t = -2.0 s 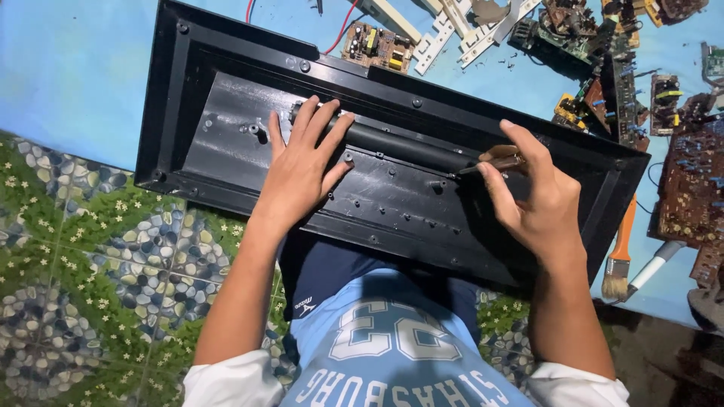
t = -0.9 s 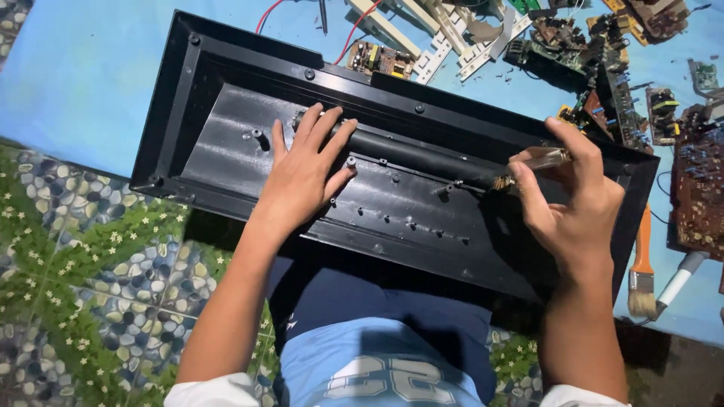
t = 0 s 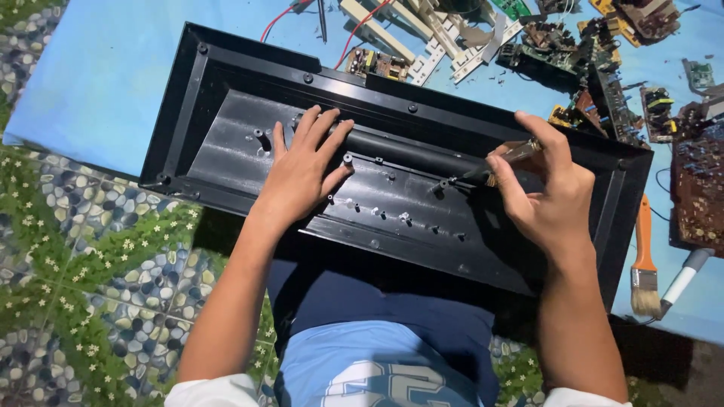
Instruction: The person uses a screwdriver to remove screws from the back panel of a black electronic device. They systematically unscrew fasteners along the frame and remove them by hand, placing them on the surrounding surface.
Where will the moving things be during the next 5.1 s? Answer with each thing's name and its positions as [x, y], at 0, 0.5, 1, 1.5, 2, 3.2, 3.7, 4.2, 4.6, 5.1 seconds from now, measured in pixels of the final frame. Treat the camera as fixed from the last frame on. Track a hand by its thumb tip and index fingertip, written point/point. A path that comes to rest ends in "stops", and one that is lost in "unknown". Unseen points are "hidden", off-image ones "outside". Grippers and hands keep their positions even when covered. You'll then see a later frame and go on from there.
screwdriver with clear amber handle: [501, 161] [499, 158] [494, 155] [488, 149] [489, 148] [497, 148] [485, 146] [494, 151] [490, 149] [489, 142]
left hand: [350, 171]/[349, 122] [351, 169]/[350, 120] [351, 168]/[349, 120] [351, 166]/[348, 118] [352, 164]/[348, 117] [349, 159]/[354, 110] [348, 161]/[353, 111] [347, 160]/[353, 111] stops
right hand: [495, 159]/[524, 114] [495, 158]/[522, 111] [483, 156]/[518, 105] [480, 146]/[497, 103] [490, 145]/[497, 107] [485, 152]/[482, 113] [479, 153]/[479, 94] [487, 151]/[485, 94] [484, 148]/[489, 85] [477, 154]/[485, 92]

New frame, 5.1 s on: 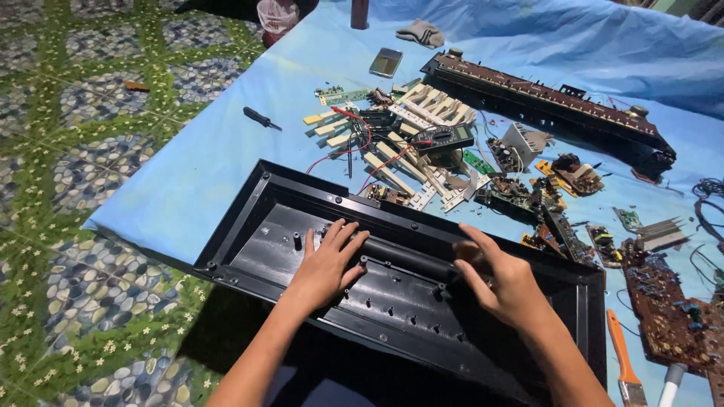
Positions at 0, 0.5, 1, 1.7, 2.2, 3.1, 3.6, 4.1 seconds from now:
screwdriver with clear amber handle: [465, 254] [467, 262] [464, 269] [466, 262] [466, 254] [465, 253] [543, 224] [499, 210]
right hand: [458, 264]/[458, 223] [464, 263]/[457, 224] [457, 276]/[456, 231] [461, 263]/[456, 227] [460, 257]/[458, 222] [460, 257]/[455, 219] [535, 220]/[547, 190] [498, 216]/[495, 209]

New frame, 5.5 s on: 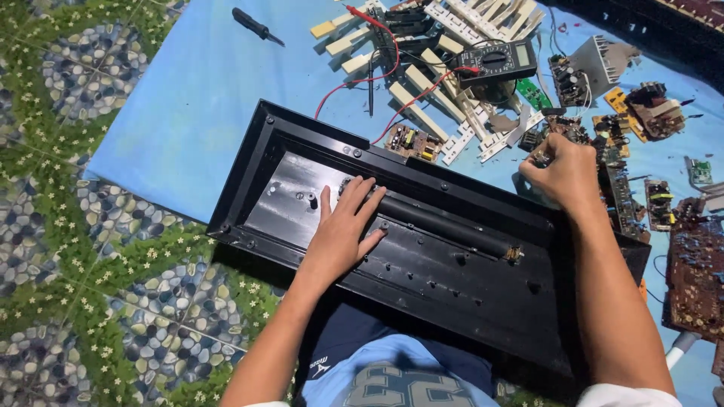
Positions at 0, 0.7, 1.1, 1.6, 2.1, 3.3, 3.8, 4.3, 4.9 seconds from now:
screwdriver with clear amber handle: [541, 157] [533, 162] [438, 207] [430, 216] [429, 219] [434, 226] [442, 221] [448, 215] [431, 216]
left hand: [383, 234]/[382, 188] [383, 237]/[382, 191] [380, 233]/[385, 191] [382, 232]/[386, 190] [405, 230]/[407, 207] [413, 244]/[413, 221] [413, 242]/[413, 219] [378, 246]/[379, 200] [381, 239]/[382, 201]
right hand: [527, 167]/[541, 161] [501, 164]/[501, 151] [427, 208]/[417, 207] [435, 211]/[420, 210] [430, 215]/[417, 213] [435, 226]/[422, 220] [443, 226]/[434, 217] [448, 219]/[442, 211] [426, 213]/[425, 210]

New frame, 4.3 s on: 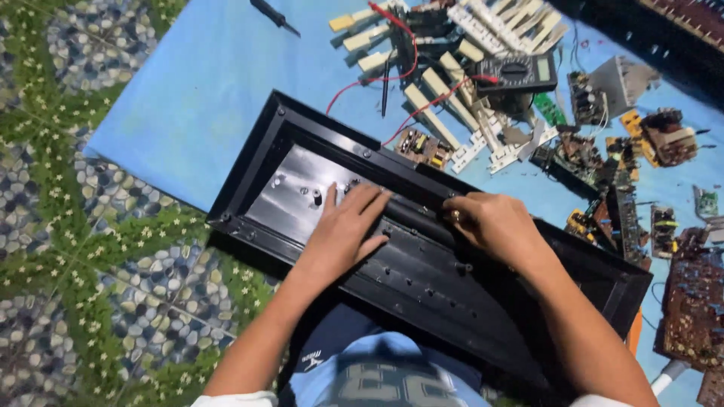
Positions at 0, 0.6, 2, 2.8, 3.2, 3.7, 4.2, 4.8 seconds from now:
screwdriver with clear amber handle: [458, 216] [440, 213] [444, 216] [442, 218] [439, 218] [442, 218] [449, 214] [465, 213]
left hand: [382, 240]/[389, 193] [386, 233]/[393, 195] [381, 232]/[396, 194] [385, 232]/[402, 199] [395, 220]/[414, 203] stops
right hand: [458, 220]/[452, 211] [435, 210]/[434, 207] [441, 207]/[434, 205] [439, 210]/[429, 205] [440, 214]/[429, 211] [445, 224]/[431, 212] [443, 229]/[429, 210] [449, 235]/[429, 210]

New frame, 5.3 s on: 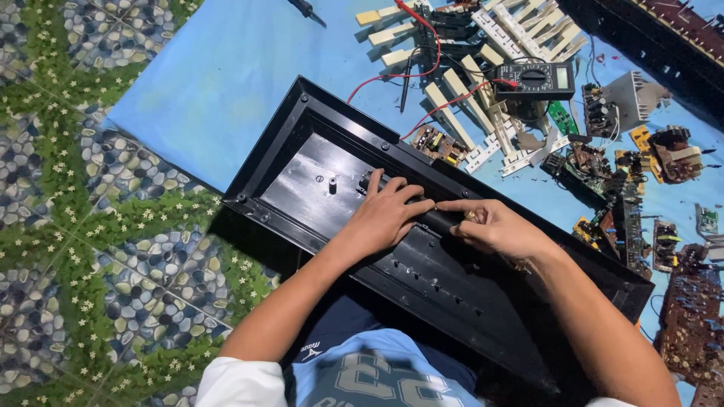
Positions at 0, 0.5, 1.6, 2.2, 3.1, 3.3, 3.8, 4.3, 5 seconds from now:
screwdriver with clear amber handle: [476, 216] [481, 212] [467, 183] stops
right hand: [458, 231]/[440, 209] [465, 225]/[451, 200] [474, 174]/[472, 155] [476, 177]/[474, 156] [476, 177]/[472, 156] [472, 178]/[471, 155] [473, 174]/[477, 158] [472, 173]/[481, 164] [473, 174]/[478, 164]

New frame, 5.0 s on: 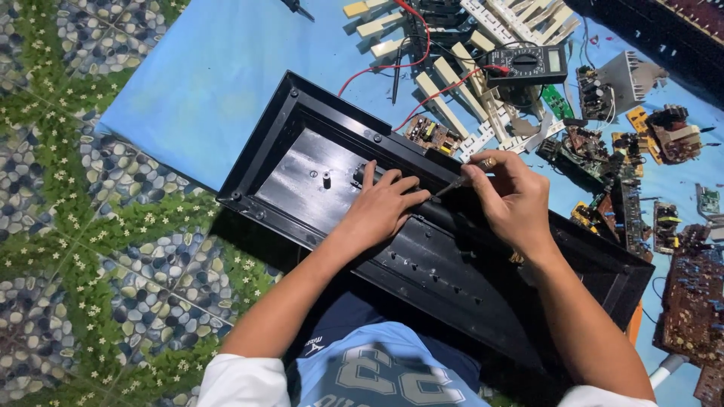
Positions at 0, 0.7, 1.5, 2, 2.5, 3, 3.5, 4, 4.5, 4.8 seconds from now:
screwdriver with clear amber handle: [465, 177] [465, 178] [457, 182] [451, 182] [449, 175] [453, 180] [467, 180] [461, 196] [462, 198] [464, 187]
left hand: [403, 213]/[425, 196] [404, 213]/[425, 195] [405, 212]/[425, 196] [404, 212]/[422, 196] [409, 210]/[418, 198] [409, 216]/[420, 186] [416, 232]/[428, 198] [413, 238]/[425, 204] stops
right hand: [468, 167]/[474, 156] [468, 167]/[474, 157] [448, 178]/[451, 161] [445, 183]/[444, 159] [439, 177]/[441, 142] [449, 182]/[452, 148] [459, 191]/[471, 153] [459, 203]/[478, 157] [454, 215]/[457, 169] [453, 204]/[457, 171]

